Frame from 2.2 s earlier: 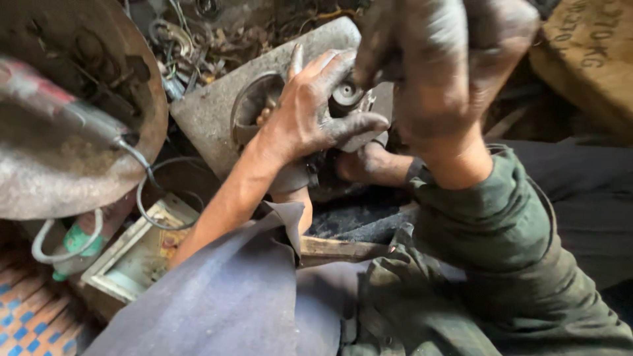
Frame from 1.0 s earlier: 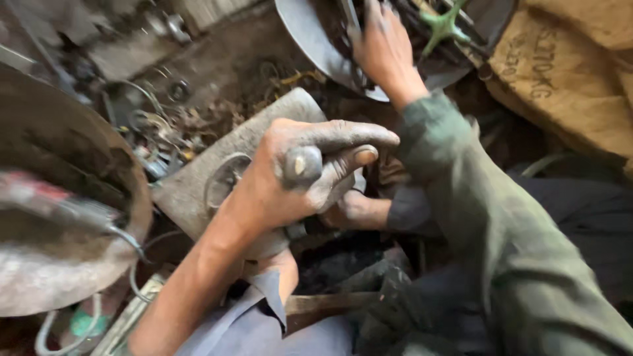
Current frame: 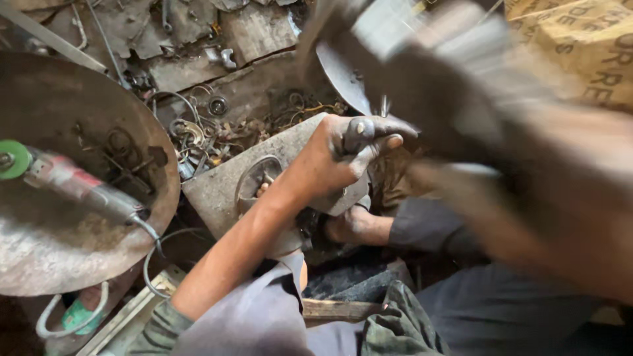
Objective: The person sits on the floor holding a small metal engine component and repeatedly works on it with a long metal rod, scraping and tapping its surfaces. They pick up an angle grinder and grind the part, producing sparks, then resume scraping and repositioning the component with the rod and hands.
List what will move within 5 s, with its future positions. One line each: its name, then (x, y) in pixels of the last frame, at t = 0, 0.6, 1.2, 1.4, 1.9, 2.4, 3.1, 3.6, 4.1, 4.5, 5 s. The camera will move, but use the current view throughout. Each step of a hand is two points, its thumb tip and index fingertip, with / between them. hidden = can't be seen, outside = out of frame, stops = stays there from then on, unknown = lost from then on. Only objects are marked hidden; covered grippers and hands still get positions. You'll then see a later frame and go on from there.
small metal engine component: hidden hidden hidden hidden (344, 198) (345, 199) (347, 201) (341, 191) (331, 193) (338, 182) (326, 193)
long screwdriver with dark handle: (358, 133) (359, 140) (368, 153) (371, 157) (369, 147) (337, 164) (311, 177) (380, 139) (439, 106) (481, 84) (382, 124)
heavy dark metal striking bar: (425, 89) (474, 81) (403, 149) (417, 112) (384, 77) hidden hidden hidden hidden hidden hidden
left hand: (383, 147)/(399, 138) (374, 153)/(397, 137) (378, 168)/(389, 137) (373, 173)/(402, 147) (381, 166)/(395, 151) (368, 166)/(355, 154) (352, 176)/(339, 143) (336, 197)/(316, 159) (335, 198)/(326, 153) (334, 200)/(336, 153) (328, 213)/(322, 180)
right hand: (440, 174)/(448, 113) (418, 175)/(405, 106) (416, 195)/(399, 113) (421, 148)/(408, 70) (396, 112)/(385, 76) (330, 167)/(325, 148) (293, 140)/(289, 140) unknown

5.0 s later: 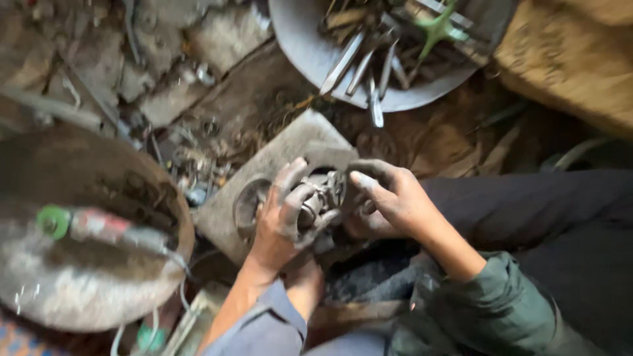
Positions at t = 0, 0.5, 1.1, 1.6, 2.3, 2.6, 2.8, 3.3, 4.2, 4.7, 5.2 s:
small metal engine component: (322, 196) (318, 196) (311, 182) (312, 178) (299, 178) (299, 178) (299, 178) (299, 178) (299, 178) (299, 178) (327, 161)
red angle grinder with green disc: (102, 228) (102, 228) (102, 228) (102, 228) (102, 228) (102, 228) (95, 220) (107, 203) (524, 81) (494, 86) (448, 183)
left hand: (331, 215)/(312, 185) (331, 235)/(296, 186) (327, 215)/(295, 169) (329, 213)/(304, 167) (267, 214)/(220, 186) (123, 220)/(67, 248) (117, 199)/(78, 226) (150, 224)/(131, 204) (375, 280)/(421, 150) (378, 225)/(379, 157) (334, 199)/(301, 123)
right hand: (355, 170)/(352, 159) (344, 187)/(341, 168) (351, 176)/(340, 154) (357, 173)/(348, 150) (381, 150)/(379, 123) (387, 146)/(385, 121) (394, 165)/(391, 135) (346, 248)/(352, 231) (559, 100)/(498, 67) (461, 121)/(456, 86) (431, 239)/(444, 181)

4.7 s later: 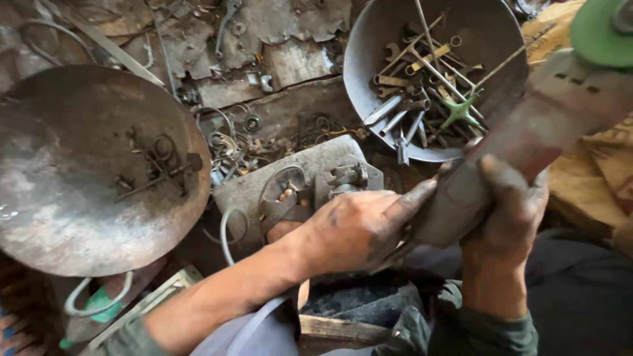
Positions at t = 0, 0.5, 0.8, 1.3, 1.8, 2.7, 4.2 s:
small metal engine component: (348, 181) (353, 188) (358, 188) (361, 192) (362, 188) stops
red angle grinder with green disc: (519, 148) (450, 232) (442, 234) (437, 230) (436, 225) (437, 227) (435, 231)
left hand: (402, 237)/(426, 176) (343, 225)/(341, 150) (358, 224)/(350, 155) (363, 216)/(352, 155) (362, 210)/(352, 156) (373, 219)/(353, 152) (365, 196)/(355, 143)
right hand: (494, 164)/(490, 145) (428, 275)/(447, 231) (425, 278)/(445, 236) (420, 274)/(446, 231) (420, 268)/(442, 231) (422, 267)/(446, 232) (416, 268)/(441, 238)

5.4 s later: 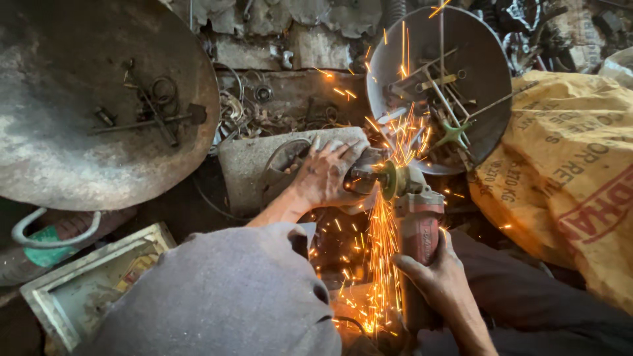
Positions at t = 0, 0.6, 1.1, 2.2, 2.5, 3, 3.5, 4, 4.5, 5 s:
small metal engine component: (364, 176) (363, 178) (362, 179) (362, 179) (367, 179) (366, 184) (382, 177) (372, 166) stops
red angle grinder with green disc: (418, 227) (434, 238) (425, 238) (423, 242) (420, 239) (426, 241) (442, 219) (438, 157) (433, 153) (320, 118)
left hand: (364, 181)/(370, 135) (352, 192)/(362, 142) (348, 209)/(362, 150) (347, 207)/(360, 147) (354, 201)/(365, 151) (349, 209)/(368, 155) (370, 218)/(386, 154) (378, 234)/(405, 173) (368, 243)/(394, 167) (319, 174)/(309, 130)
right hand: (399, 258)/(425, 232) (410, 266)/(432, 242) (402, 268)/(425, 241) (399, 270)/(421, 245) (397, 269)/(418, 243) (401, 266)/(422, 243) (423, 236)/(423, 226) (429, 166)/(406, 168) (418, 160)/(413, 155) (331, 144)/(332, 119)

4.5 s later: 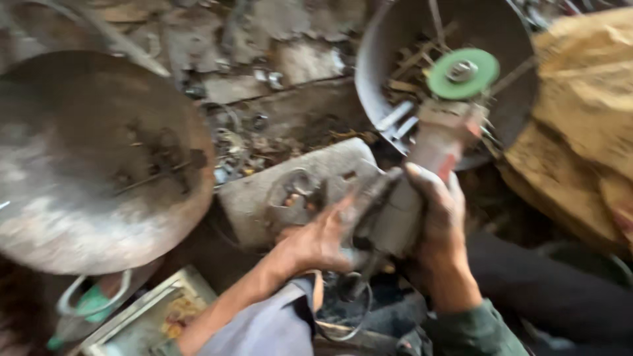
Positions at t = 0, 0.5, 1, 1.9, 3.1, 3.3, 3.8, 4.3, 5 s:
small metal engine component: (351, 186) (351, 186) (351, 186) (351, 186) (351, 186) (351, 186) (351, 186) (401, 179) (408, 184)
long screwdriver with dark handle: (412, 157) (412, 157) (412, 157) (412, 157) (412, 157) (412, 157) (412, 157) (424, 158) (409, 190)
red angle grinder with green disc: (430, 163) (299, 151) (100, 176) (108, 179) (136, 163) (137, 166) (148, 175) stops
left hand: (378, 271)/(390, 185) (313, 205)/(299, 156) (138, 174)/(108, 170) (144, 173)/(91, 175) (166, 159)/(145, 166) (169, 162)/(143, 168) (244, 188)/(226, 163) (364, 252)/(373, 185) (364, 219)/(356, 170)
right hand: (419, 170)/(415, 162) (315, 175)/(315, 145) (396, 227)/(397, 198) (427, 241)/(428, 222) (417, 254)/(423, 234) (432, 245)/(437, 224) (423, 221)/(430, 206) (406, 137)/(430, 126) (420, 197)/(415, 190)

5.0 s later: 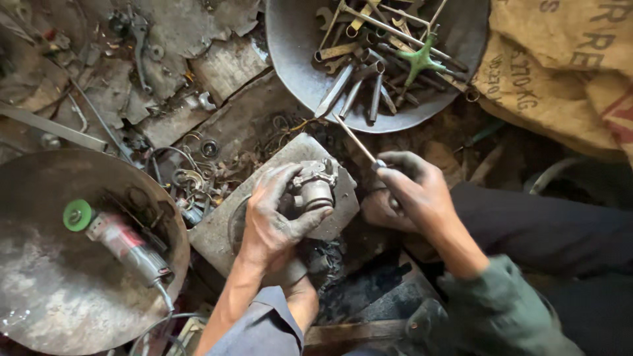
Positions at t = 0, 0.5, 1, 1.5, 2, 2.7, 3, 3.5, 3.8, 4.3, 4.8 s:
small metal engine component: (318, 193) (315, 206) (323, 205) (321, 207) (321, 207) (321, 207) (321, 207) (320, 205) stops
long screwdriver with dark handle: (373, 161) (388, 204) (399, 259) (390, 296) (379, 285) (375, 285) (377, 281) (366, 268) (364, 259) (376, 270) (384, 264)
left hand: (327, 216)/(299, 169) (322, 240)/(289, 187) (345, 235)/(308, 169) (344, 237)/(303, 182) (348, 232)/(303, 179) (345, 232)/(301, 181) (342, 233)/(302, 181) (339, 229)/(299, 178) (335, 226)/(296, 177) stops
right hand: (381, 169)/(377, 160) (403, 222)/(398, 206) (408, 285)/(399, 263) (400, 316)/(388, 292) (391, 304)/(377, 280) (391, 287)/(362, 277) (387, 296)/(372, 270) (374, 297)/(366, 259) (373, 295)/(364, 254) (381, 284)/(364, 257) (396, 274)/(378, 249)

